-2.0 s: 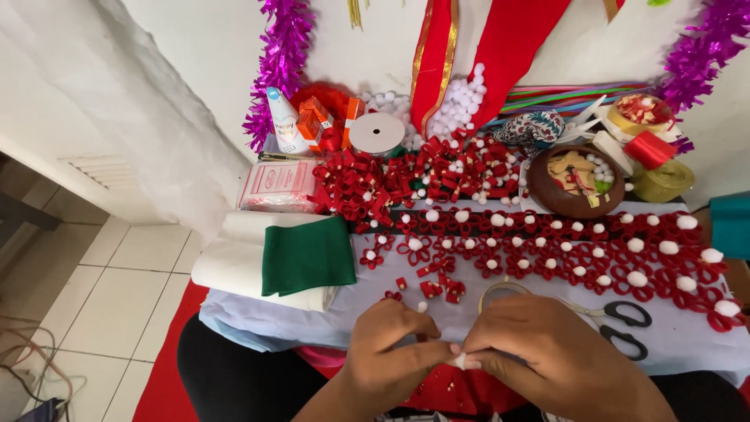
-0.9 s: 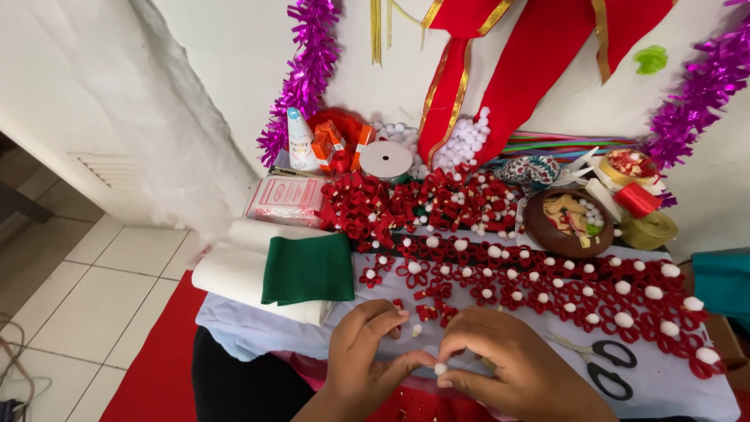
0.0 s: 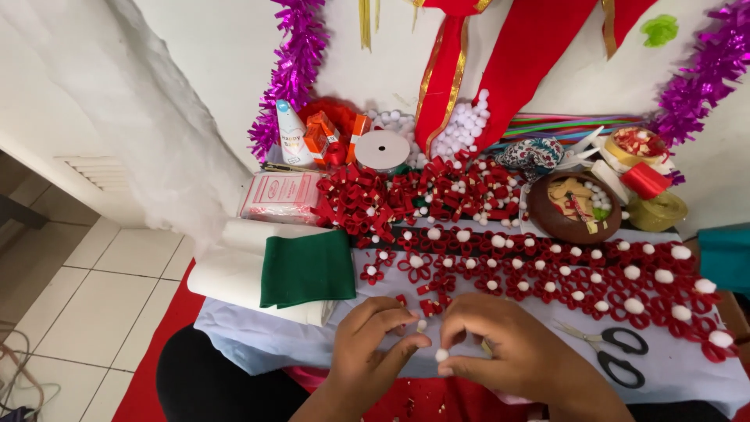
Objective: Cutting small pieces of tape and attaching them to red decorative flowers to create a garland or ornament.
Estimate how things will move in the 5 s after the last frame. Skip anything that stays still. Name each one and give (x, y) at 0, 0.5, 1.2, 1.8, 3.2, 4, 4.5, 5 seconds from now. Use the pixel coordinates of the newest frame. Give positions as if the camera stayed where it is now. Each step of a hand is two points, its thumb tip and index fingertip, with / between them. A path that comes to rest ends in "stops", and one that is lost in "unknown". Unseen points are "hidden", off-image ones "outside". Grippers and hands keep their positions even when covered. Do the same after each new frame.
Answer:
small white pom-pom: (442, 355) (430, 323) (423, 306) (426, 304) (408, 320) stops
left hand: (430, 344)/(416, 319) (422, 328)/(422, 304) (414, 314)/(413, 288) (423, 322)/(420, 289) (382, 338)/(386, 293) stops
right hand: (443, 376)/(450, 352) (435, 336)/(430, 319) (431, 317)/(430, 299) (431, 309)/(430, 293) (416, 328)/(413, 320) stops

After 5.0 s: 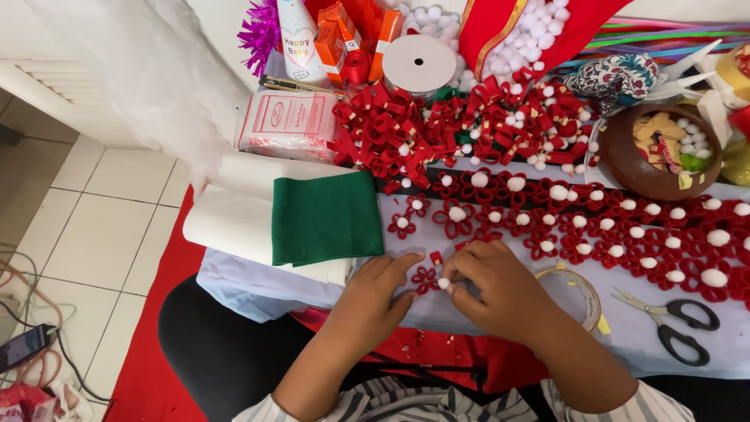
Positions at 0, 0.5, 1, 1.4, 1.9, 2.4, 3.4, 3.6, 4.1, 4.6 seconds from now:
small white pom-pom: (444, 284) (449, 280) (446, 285) (447, 280) (445, 283) (452, 278) (434, 269) stops
right hand: (453, 292)/(450, 282) (458, 291)/(453, 280) (455, 294)/(452, 286) (458, 291)/(450, 279) (455, 294)/(447, 282) (463, 291)/(456, 274) (445, 279)/(438, 267) (444, 277)/(439, 263) stops

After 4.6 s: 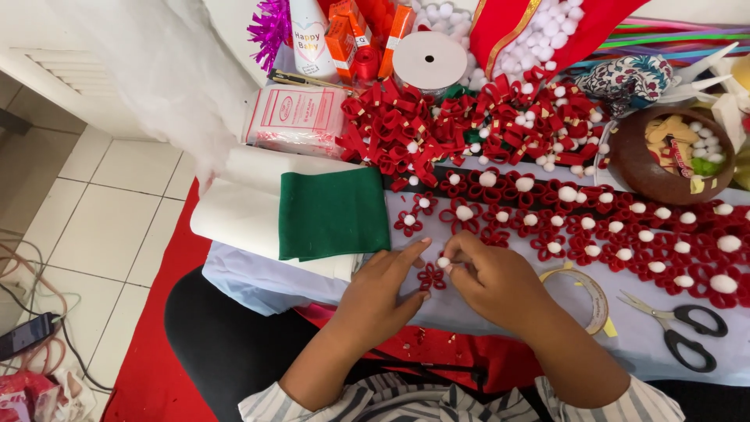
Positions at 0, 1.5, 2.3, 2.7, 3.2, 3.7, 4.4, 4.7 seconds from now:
small white pom-pom: (444, 263) (457, 300) (454, 299) (453, 299) (458, 297) (456, 310) (455, 303) (458, 309)
left hand: (422, 299)/(428, 241) (433, 290)/(438, 242) (432, 288)/(437, 241) (433, 286)/(438, 241) (422, 297)/(435, 240) stops
right hand: (454, 274)/(451, 260) (466, 315)/(454, 292) (464, 314)/(452, 290) (464, 315)/(453, 289) (467, 313)/(459, 293) (461, 319)/(458, 305) (459, 313)/(456, 298) (463, 318)/(460, 305)

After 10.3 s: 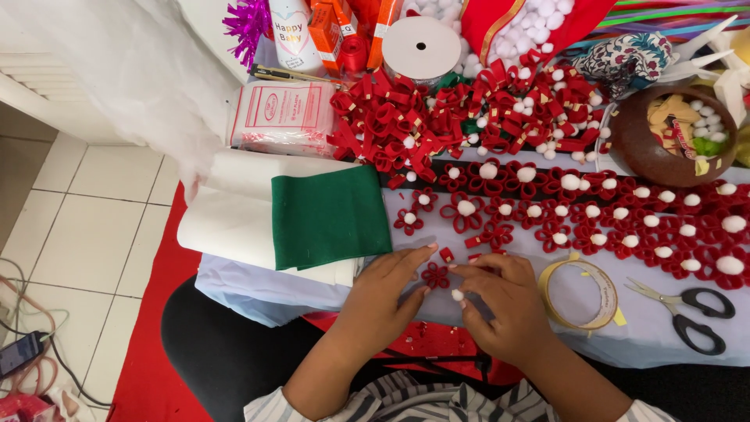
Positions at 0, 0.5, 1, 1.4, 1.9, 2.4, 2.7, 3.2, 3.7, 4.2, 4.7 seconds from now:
small white pom-pom: (457, 295) (456, 294) (460, 295) (447, 276) stops
right hand: (464, 307)/(461, 291) (463, 307)/(458, 290) (468, 310)/(463, 292) (458, 284)/(454, 270) (453, 287)/(451, 271) (449, 283)/(447, 265) (446, 282)/(446, 261) (449, 282)/(446, 274) (460, 293)/(453, 262) (459, 294)/(448, 263) (472, 271)/(455, 250)

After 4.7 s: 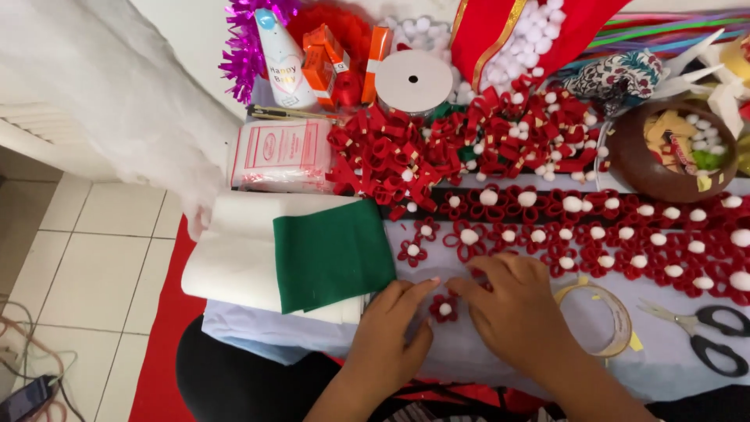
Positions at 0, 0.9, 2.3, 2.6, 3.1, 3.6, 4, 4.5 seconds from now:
small white pom-pom: (445, 308) (439, 309) (445, 261) (439, 258) (437, 256) (443, 261) stops
small red ribbon flower: (443, 308) (438, 310) (441, 263) (437, 260) (436, 257) (442, 262) stops
left hand: (427, 328)/(438, 283) (417, 325)/(430, 289) (430, 352)/(438, 330) (447, 376)/(457, 356) (450, 305)/(442, 263) (447, 304)/(444, 269) (459, 313)/(470, 284) (478, 305)/(482, 296)
right hand: (471, 302)/(453, 281) (445, 328)/(445, 294) (451, 266)/(453, 253) (510, 278)/(508, 257) (507, 325)/(505, 313) (548, 328)/(546, 315) (648, 317)/(642, 298) (554, 343)/(556, 331)

